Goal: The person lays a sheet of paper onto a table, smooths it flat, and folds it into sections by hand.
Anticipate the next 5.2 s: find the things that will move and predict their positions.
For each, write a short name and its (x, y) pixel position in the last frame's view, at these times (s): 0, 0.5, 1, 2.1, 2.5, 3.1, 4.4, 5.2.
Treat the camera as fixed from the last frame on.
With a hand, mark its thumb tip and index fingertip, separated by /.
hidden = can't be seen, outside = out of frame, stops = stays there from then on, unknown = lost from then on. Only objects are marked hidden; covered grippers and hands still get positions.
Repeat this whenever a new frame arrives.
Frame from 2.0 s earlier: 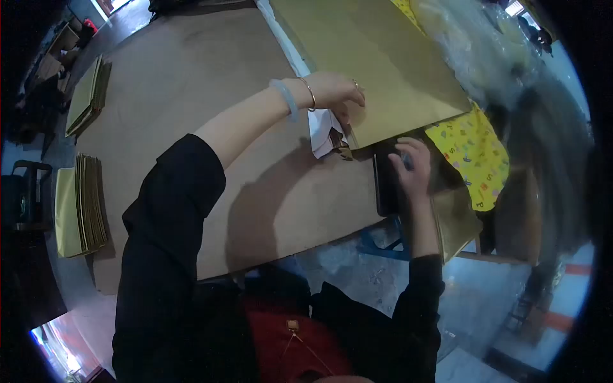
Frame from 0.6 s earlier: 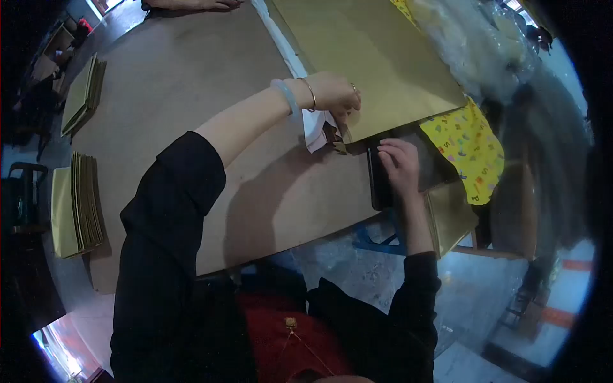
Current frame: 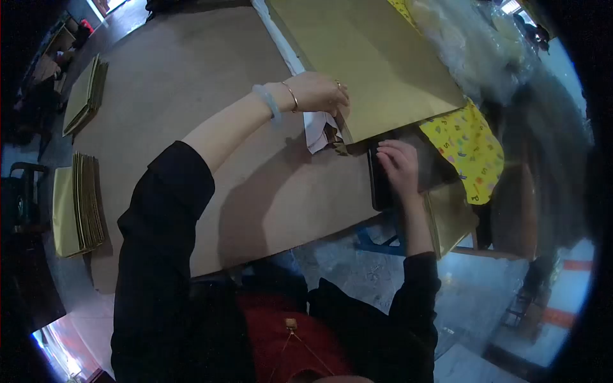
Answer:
left hand: (329, 113)/(342, 106) (315, 120)/(330, 112) (311, 132)/(327, 124) (308, 127)/(326, 103) (342, 126)/(353, 121) (356, 106)/(354, 103) (356, 112)/(354, 108) (355, 113)/(351, 110)
right hand: (380, 155)/(382, 150) (379, 153)/(381, 147) (379, 155)/(381, 150) (369, 144)/(375, 128) (370, 135)/(369, 126) (371, 129)/(374, 119) (368, 132)/(370, 127) (370, 131)/(375, 126)

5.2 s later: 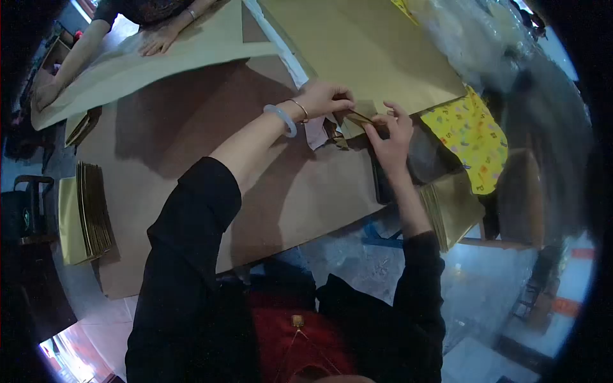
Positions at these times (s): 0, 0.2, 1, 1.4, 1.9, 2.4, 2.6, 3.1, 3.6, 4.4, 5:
large gold paper sheet: (362, 53) (362, 53) (354, 45) (353, 34) (318, 84) (13, 187) (14, 221) (94, 219) (134, 208) (207, 150) (182, 158)
left hand: (353, 107)/(350, 104) (354, 109)/(350, 104) (355, 106)/(360, 99) (350, 97)/(361, 89) (258, 212)/(271, 210) unknown
right hand: (370, 124)/(374, 118) (369, 125)/(374, 118) (375, 115)/(379, 104) (421, 109)/(421, 89) (446, 164)/(445, 152) unknown

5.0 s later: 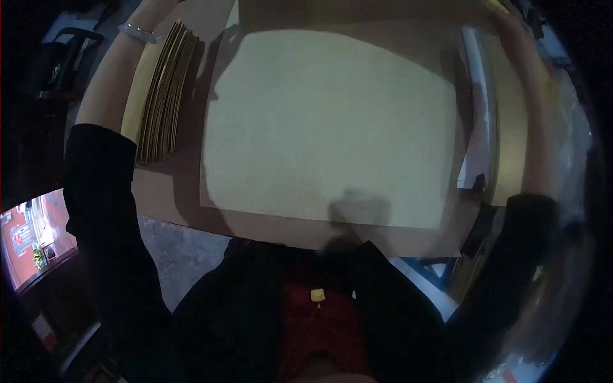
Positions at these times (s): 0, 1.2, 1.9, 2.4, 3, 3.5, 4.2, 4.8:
large gold paper sheet: (335, 96) (332, 151) (331, 159) (332, 156) (339, 154) (362, 163) (323, 157) (311, 137)
left hand: (160, 10)/outside (189, 178)/(201, 163) (215, 198)/(222, 184) (312, 225)/(320, 209) (310, 224)/(318, 217) (311, 222)/(318, 214) stops
right hand: (517, 38)/(511, 28) (435, 221)/(433, 208) (426, 225)/(425, 214) (427, 226)/(425, 216) (429, 232)/(429, 216) (448, 240)/(453, 230) (374, 240)/(370, 231) (350, 184)/(349, 167)

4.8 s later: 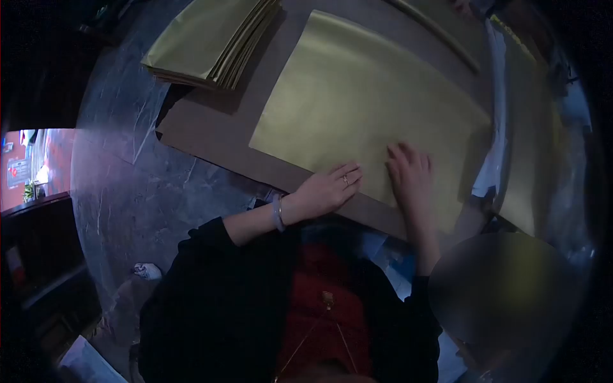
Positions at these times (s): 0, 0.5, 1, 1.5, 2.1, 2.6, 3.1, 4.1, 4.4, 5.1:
large gold paper sheet: (369, 115) (359, 113) (378, 118) (383, 115) (398, 129) (388, 124) (386, 119) (392, 121) (394, 121) (400, 131)
left hand: (350, 190)/(357, 181) (355, 202)/(363, 185) (359, 204)/(368, 184) (360, 204)/(370, 184) (363, 202)/(373, 185) (402, 90)/(409, 75) (412, 74)/(417, 59) stops
right hand: (392, 162)/(394, 147) (410, 95)/(413, 84) (413, 81)/(419, 67) (414, 72)/(420, 60) (415, 70)/(423, 60) (417, 71)/(422, 60) (418, 70)/(422, 60) (459, 95)/(462, 87) (477, 110)/(481, 103) (496, 133)/(499, 125)

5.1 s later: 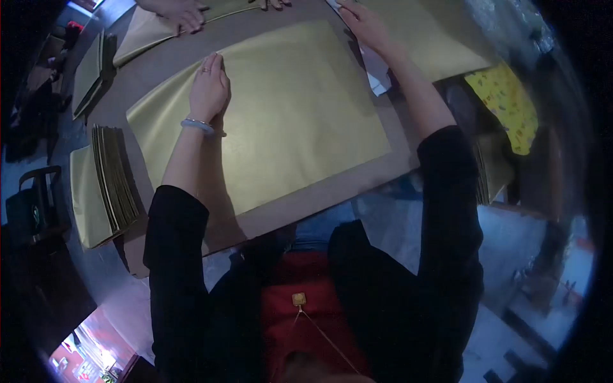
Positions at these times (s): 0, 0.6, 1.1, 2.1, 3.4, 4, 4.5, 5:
large gold paper sheet: (263, 117) (243, 125) (238, 129) (237, 131) (241, 131) (245, 121) (243, 109) (255, 83)
left hand: (221, 71)/(218, 55) (221, 71)/(215, 58) (227, 68)/(204, 61) (151, 108)/(137, 105) (145, 113)/(138, 102) (143, 116)/(134, 106) (157, 116)/(144, 102) (359, 149)/(294, 97)
right hand: (343, 22)/(342, 12) (283, 43)/(281, 29) (282, 45)/(281, 30) (282, 45)/(281, 29) (277, 37)/(282, 23) (306, 21)/(314, 18) outside/(316, 1) (387, 5)/(390, 7)

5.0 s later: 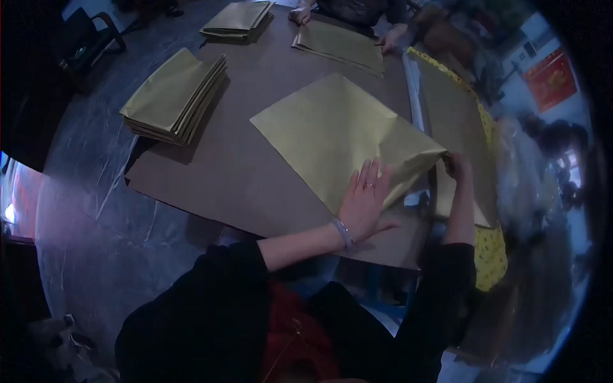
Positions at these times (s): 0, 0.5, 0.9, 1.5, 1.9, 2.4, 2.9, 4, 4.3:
large gold paper sheet: (345, 144) (326, 196) (302, 231) (327, 190) (325, 175) stops
left hand: (395, 220)/(386, 168) (304, 270)/(306, 260) (233, 292)/(240, 287) (307, 149)/(304, 137) (305, 124)/(298, 114) (299, 122)/(296, 118) (306, 117)/(302, 113) (300, 119)/(303, 108) (300, 120)/(301, 112)
right hand: (446, 152)/(447, 154) (402, 265)/(401, 251) (354, 256)/(356, 235) (373, 241)/(363, 234) (370, 226)/(378, 212) (365, 227)/(368, 213) (363, 227)/(369, 212) stops

